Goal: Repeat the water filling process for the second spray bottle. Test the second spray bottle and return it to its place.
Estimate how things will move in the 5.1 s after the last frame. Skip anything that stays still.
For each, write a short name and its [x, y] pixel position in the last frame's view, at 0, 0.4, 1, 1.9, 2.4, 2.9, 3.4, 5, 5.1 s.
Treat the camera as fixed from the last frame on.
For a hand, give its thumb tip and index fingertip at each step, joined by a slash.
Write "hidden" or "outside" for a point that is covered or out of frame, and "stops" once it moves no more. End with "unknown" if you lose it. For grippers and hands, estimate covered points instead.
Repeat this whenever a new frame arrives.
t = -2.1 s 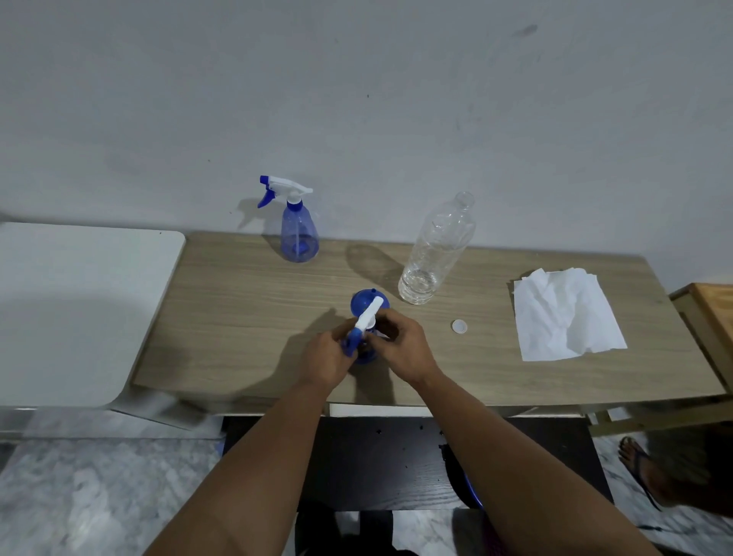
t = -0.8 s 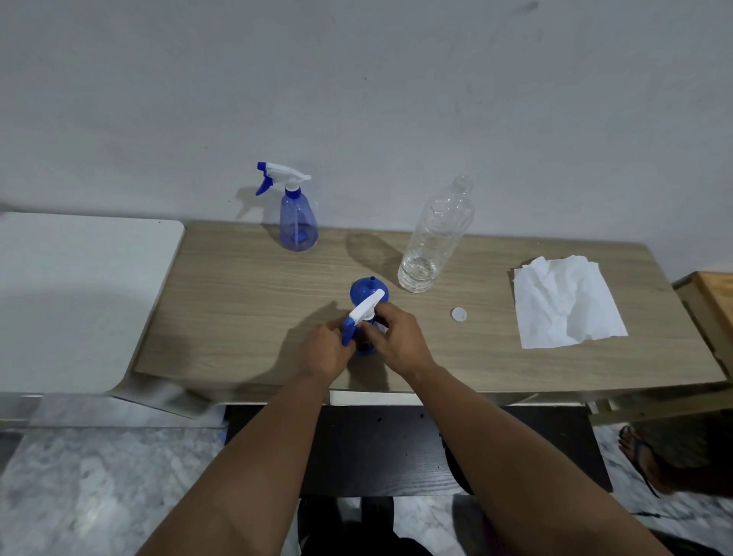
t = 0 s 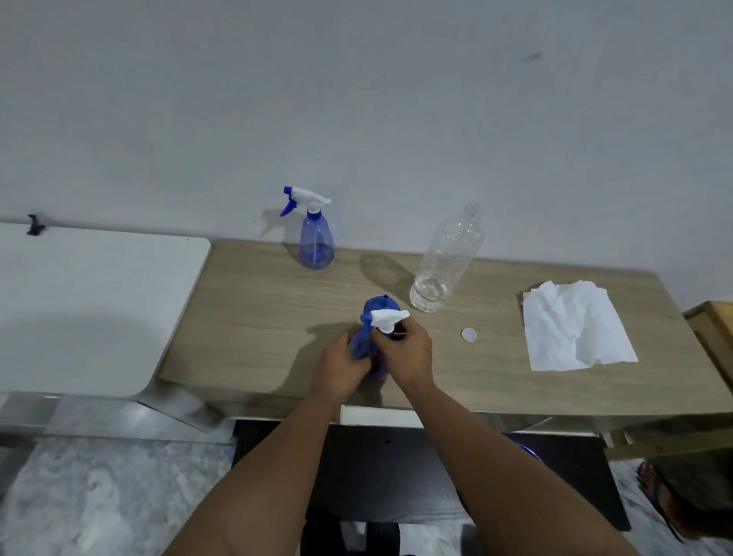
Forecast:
round blue spray bottle with white trigger head: [376, 346] [345, 315] [317, 340] [327, 389] [330, 392] [325, 393] [320, 380] [259, 242] [259, 243]
left hand: [370, 363]/[371, 347] [353, 346]/[346, 316] [269, 347]/[251, 323] [246, 360]/[220, 333] [244, 357]/[219, 331] [243, 358]/[217, 331] [238, 350]/[214, 325] [250, 246]/[256, 250] [248, 257]/[248, 264]
right hand: [375, 336]/[380, 325] [322, 301]/[335, 295] [267, 301]/[265, 304] [274, 328]/[293, 358] [277, 320]/[296, 364] [268, 321]/[286, 365] [267, 305]/[283, 345] [252, 210]/[247, 200] [246, 203]/[244, 187]

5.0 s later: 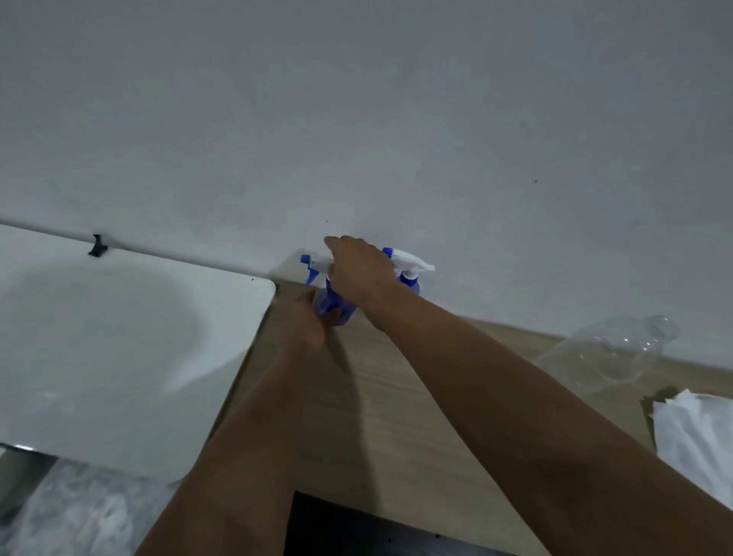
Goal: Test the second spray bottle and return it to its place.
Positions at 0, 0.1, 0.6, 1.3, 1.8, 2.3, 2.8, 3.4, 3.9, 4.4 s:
clear plastic water bottle: [599, 355] [599, 355] [599, 355] [599, 355] [593, 362] [612, 391] [605, 389] [598, 388] [601, 390] [622, 403]
small white bottle cap: [587, 456] [587, 456] [587, 456] [587, 456] [647, 405] outside [704, 365] [709, 364] [712, 364] [684, 368]
blue plastic funnel: [474, 407] [474, 407] [474, 407] [474, 407] [474, 407] [474, 407] [474, 407] [474, 407] [474, 407] [489, 403]
left hand: [327, 305]/[333, 310] [324, 321]/[323, 328] [437, 388]/[426, 380] [592, 426]/[546, 360] [628, 396]/[572, 331] [647, 428]/[591, 369] [636, 425]/[584, 367] [630, 421]/[581, 365] [634, 419]/[580, 364] [520, 434]/[477, 374]
right hand: [338, 267]/[332, 253] [336, 263]/[334, 241] [506, 360]/[497, 342] [613, 477]/[599, 448] [590, 456]/[576, 443] [718, 333]/[725, 323] [677, 373]/[687, 353] [663, 355]/[686, 350] [662, 350]/[677, 353] [607, 392]/[649, 350]

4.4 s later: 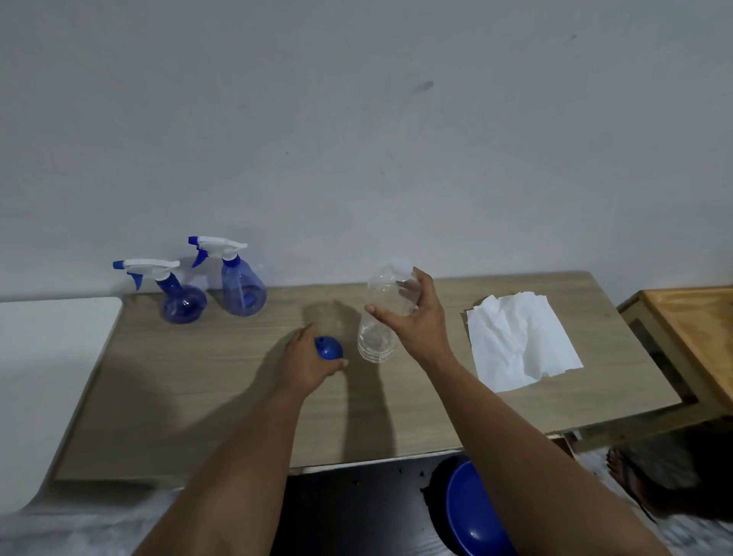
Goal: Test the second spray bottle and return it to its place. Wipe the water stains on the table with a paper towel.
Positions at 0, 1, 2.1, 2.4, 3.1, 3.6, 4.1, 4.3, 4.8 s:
clear plastic water bottle: [386, 313] [370, 251] [365, 256] stops
small white bottle cap: [400, 272] [379, 199] [373, 201] stops
blue plastic funnel: [328, 349] [328, 285] [321, 297] stops
white paper towel: [520, 339] [520, 339] [520, 339] [520, 339] [520, 339] [527, 336] [536, 336] [544, 333] [498, 289]
left hand: [348, 365]/[314, 328] [332, 294]/[323, 280] [364, 321]/[356, 296] [446, 336]/[437, 310] [499, 364]/[473, 338] [489, 338]/[482, 320] [497, 323]/[501, 312] [508, 303]/[511, 295] [466, 260]/[474, 235]
right hand: [367, 307]/[403, 268] [347, 276]/[373, 252] [409, 326]/[435, 298] [499, 338]/[512, 323] [545, 329]/[543, 319] [552, 323]/[548, 315] [564, 319]/[561, 312] [573, 309]/[569, 302] [530, 274]/[521, 270]

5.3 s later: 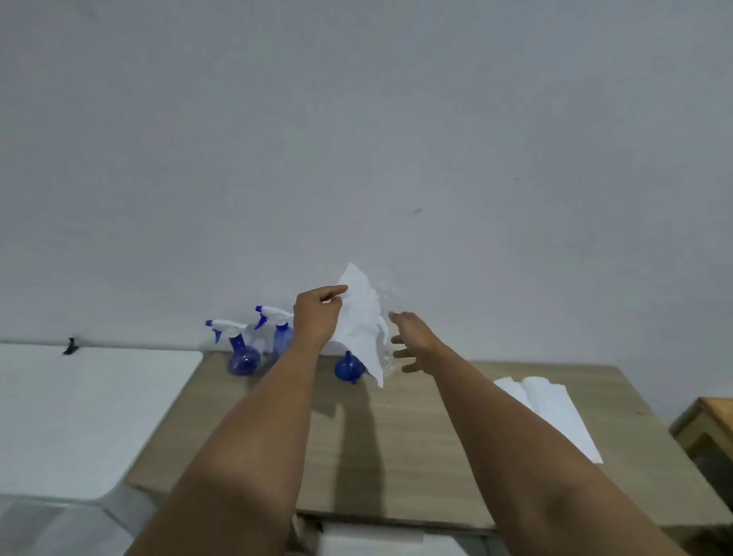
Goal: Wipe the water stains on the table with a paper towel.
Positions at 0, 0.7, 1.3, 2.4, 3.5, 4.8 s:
white paper towel: [360, 321] [209, 356] [201, 383] [215, 401] [232, 403] [415, 460]
left hand: [334, 302]/[346, 288] [181, 344]/[190, 329] [180, 361]/[181, 360] [185, 392]/[193, 386] [181, 403]/[178, 390] [279, 412]/[271, 394]
right hand: [389, 315]/[389, 326] [255, 339]/[259, 322] [249, 367]/[251, 369] [254, 387]/[256, 387] [217, 412]/[241, 388] [400, 462]/[430, 446]

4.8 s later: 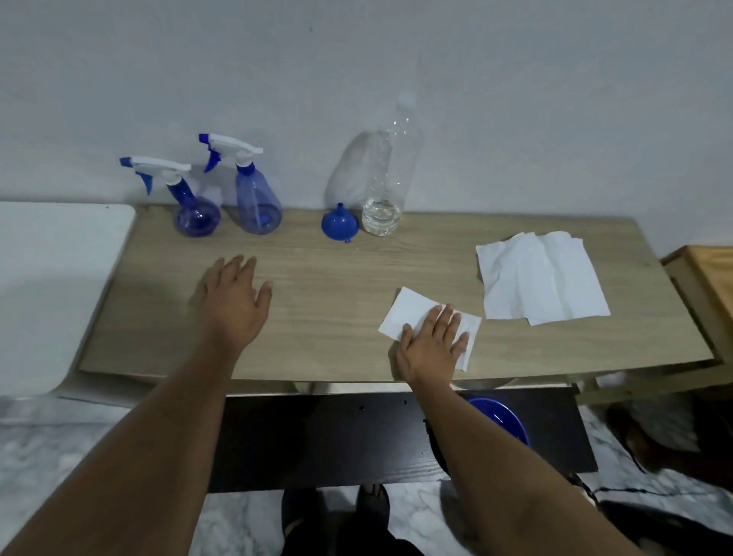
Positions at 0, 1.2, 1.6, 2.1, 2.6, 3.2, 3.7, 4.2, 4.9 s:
white paper towel: [429, 327] [156, 343] [293, 358] [452, 348] [450, 352] [481, 289] [713, 392] outside outside
left hand: [265, 286]/[249, 263] [74, 298]/[61, 276] [210, 305]/[199, 280] [319, 322]/[303, 298] [313, 308]/[297, 288] [475, 284]/[468, 281] [671, 347]/[667, 342] outside outside/[687, 552]
right hand: [410, 329]/[441, 310] [124, 363]/[162, 321] [269, 369]/[301, 333] [432, 352]/[461, 325] [444, 354]/[445, 336] [500, 284]/[493, 272] outside outside outside

